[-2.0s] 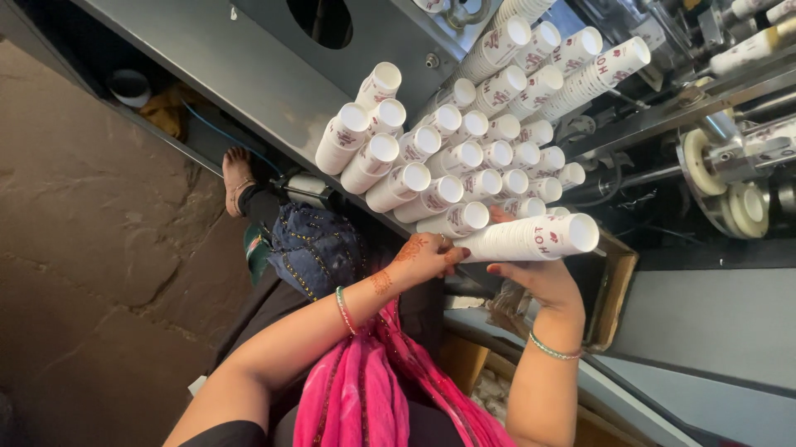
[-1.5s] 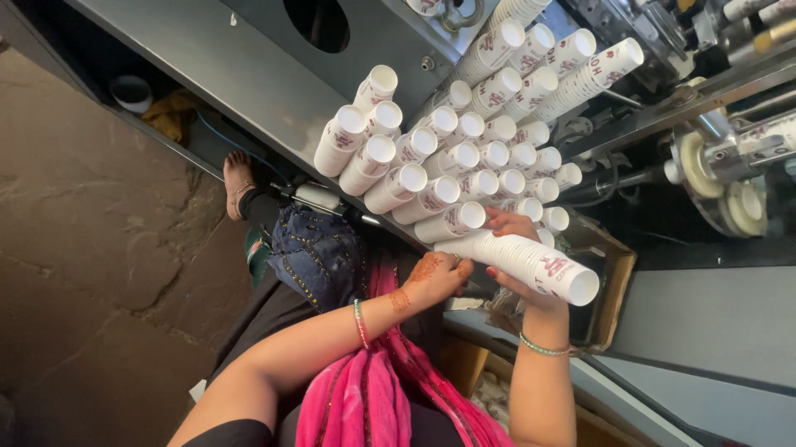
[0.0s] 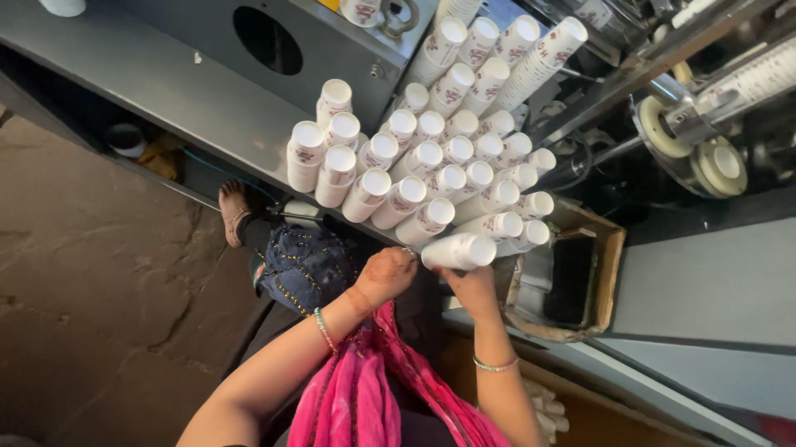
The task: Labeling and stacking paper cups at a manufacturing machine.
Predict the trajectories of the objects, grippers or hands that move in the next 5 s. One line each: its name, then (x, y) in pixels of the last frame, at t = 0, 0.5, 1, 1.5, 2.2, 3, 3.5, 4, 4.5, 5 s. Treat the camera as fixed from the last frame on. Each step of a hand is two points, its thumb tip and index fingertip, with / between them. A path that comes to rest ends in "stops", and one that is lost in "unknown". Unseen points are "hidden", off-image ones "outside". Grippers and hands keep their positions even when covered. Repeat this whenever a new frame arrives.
short stack of paper cups: hidden hidden (477, 235) (521, 248) (323, 300) (292, 117) (287, 110) stops
left hand: (416, 263)/(413, 264) (435, 252)/(426, 260) (449, 254)/(437, 269) (441, 266)/(428, 285) (338, 307)/(331, 291) (293, 147)/(274, 117) (280, 156)/(265, 128) (233, 231)/(233, 235) outside (68, 40)/(70, 39)
right hand: (437, 269)/(452, 248) (446, 263)/(453, 242) (463, 250)/(477, 221) (504, 262)/(527, 232) (388, 340)/(384, 315) (379, 333)/(376, 322) unknown

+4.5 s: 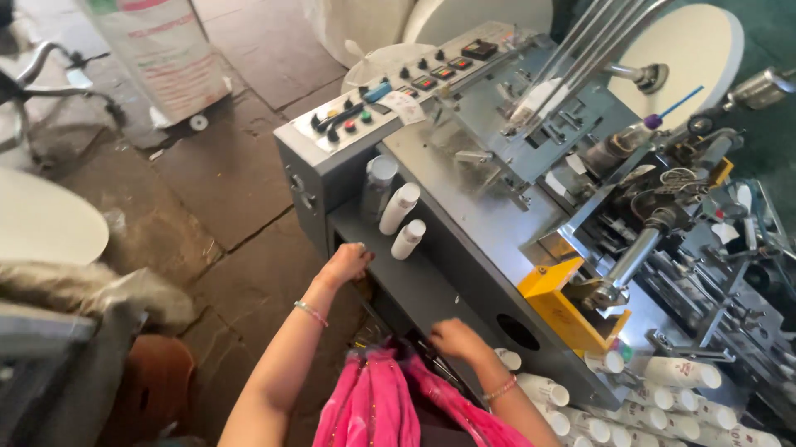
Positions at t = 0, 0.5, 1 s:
tall stack of paper cups: (399, 209) (384, 228) (436, 306)
medium stack of paper cups: (408, 240) (393, 250) (448, 324)
left hand: (370, 257)/(365, 261) (380, 250)/(378, 245) (416, 301)/(418, 301)
right hand: (429, 339)/(433, 336) (382, 274)/(394, 270) (421, 330)/(425, 340)

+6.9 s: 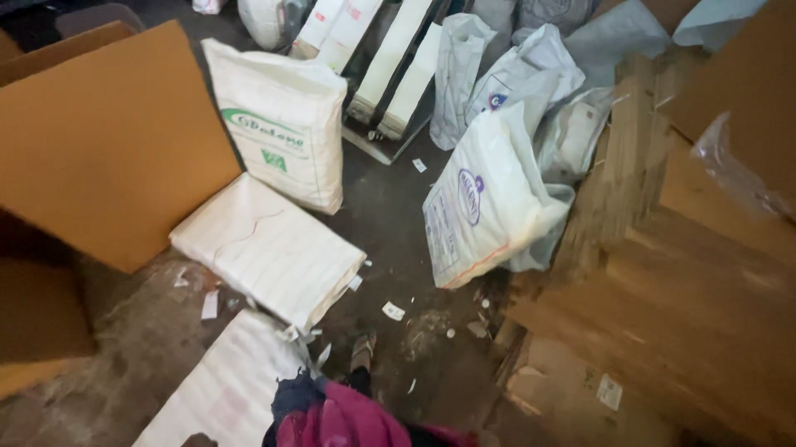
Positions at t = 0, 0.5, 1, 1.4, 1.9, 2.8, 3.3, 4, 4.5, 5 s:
thick stack of printed cup blanks: hidden hidden hidden hidden (432, 27) (425, 33) (403, 67) (383, 68) (367, 68) (383, 56)
stack of white cup blanks: hidden hidden hidden hidden hidden (423, 22) (421, 50) (421, 37) (402, 57) (379, 26)
left hand: (232, 430)/(227, 438) (367, 203)/(363, 206) (386, 136)/(387, 147) (423, 131)/(419, 137) unknown

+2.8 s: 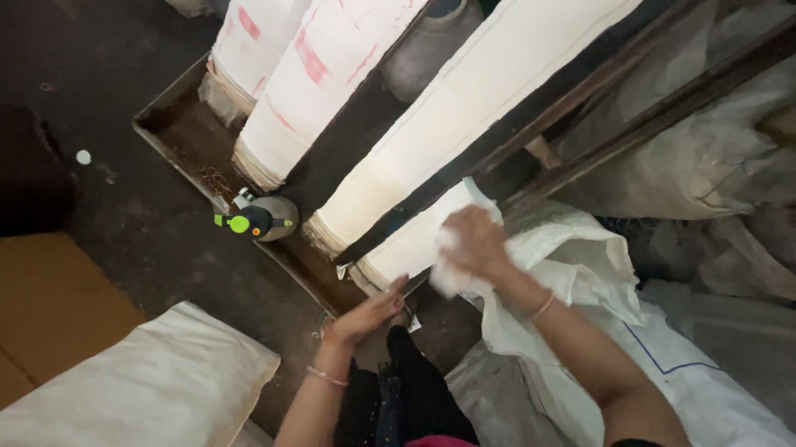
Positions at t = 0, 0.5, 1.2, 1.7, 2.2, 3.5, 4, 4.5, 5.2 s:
thick stack of printed cup blanks: (458, 258) (369, 357) (305, 402) (253, 438) outside outside outside outside outside
stack of white cup blanks: (473, 196) (471, 187) (461, 218) (336, 437) outside outside outside outside outside
left hand: (387, 293)/(407, 283) (360, 347)/(366, 326) unknown
right hand: (445, 251)/(446, 224) (438, 208)/(439, 195) (436, 261)/(431, 231) (338, 435)/(328, 428) outside outside outside outside outside

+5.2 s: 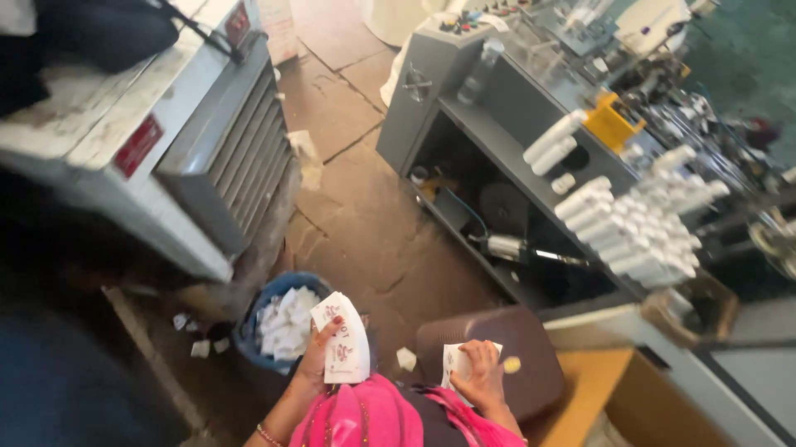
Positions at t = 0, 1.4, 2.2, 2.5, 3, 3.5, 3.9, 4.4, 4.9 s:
thick stack of printed cup blanks: (341, 338) (447, 60) (533, 21) (566, 61) (585, 87) (584, 66) (591, 70) stops
stack of white cup blanks: (465, 364) (515, 104) stops
small stack of printed cup blanks: hidden hidden hidden hidden hidden hidden (568, 31) outside outside
thin bunch of printed cup blanks: hidden hidden hidden hidden hidden hidden hidden (549, 33) (534, 41)
left hand: (340, 321)/(342, 311) (446, 53)/(441, 59) (542, 14)/(538, 22) (576, 56)/(566, 59) (572, 101)/(567, 106) (535, 54)/(533, 63) (527, 59)/(526, 66) (543, 41)/(540, 50) (526, 56)/(518, 65)
right hand: (453, 374)/(462, 349) (488, 111)/(486, 104) (500, 118)/(494, 126) (559, 94)/(559, 95) (582, 91)/(599, 81) (575, 79)/(593, 75) (547, 83)/(559, 77) (549, 49)/(558, 43) (537, 48)/(538, 46)

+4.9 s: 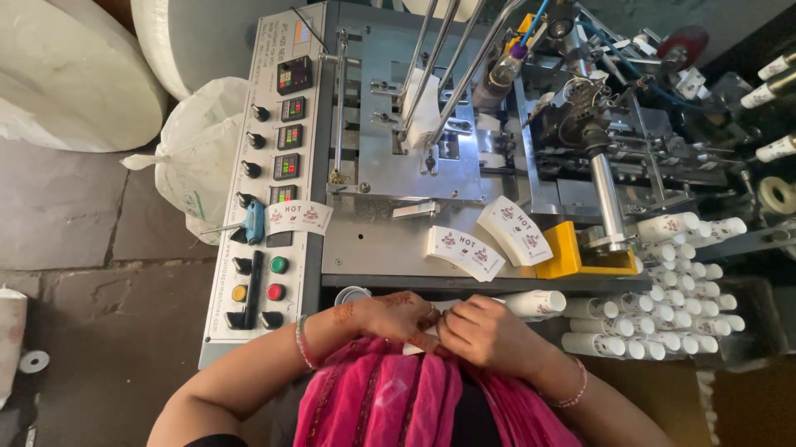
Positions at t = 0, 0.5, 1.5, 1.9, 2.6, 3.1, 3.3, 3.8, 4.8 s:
thin bunch of printed cup blanks: (430, 328) (415, 317) (384, 257) (370, 263) (370, 263) hidden hidden hidden hidden
thin bunch of printed cup blanks: hidden hidden (469, 249) (425, 318) (411, 317) (374, 258) (383, 258) (378, 254) (366, 258)
thin bunch of printed cup blanks: hidden hidden hidden hidden hidden hidden hidden (471, 240) (419, 321)
left hand: (437, 353)/(423, 340) (416, 327)/(409, 312) (400, 273)/(403, 270) (426, 331)/(420, 324) (414, 327)/(413, 308) (381, 272)/(370, 249) (373, 278)/(364, 249) (398, 268)/(392, 266) (420, 337)/(417, 315)
right hand: (449, 339)/(443, 327) (415, 297)/(434, 304) (461, 270)/(472, 249) (443, 327)/(440, 312) (409, 296)/(426, 302) (391, 257)/(385, 241) (413, 249)/(414, 239) (463, 264)/(473, 248) (423, 328)/(426, 306)

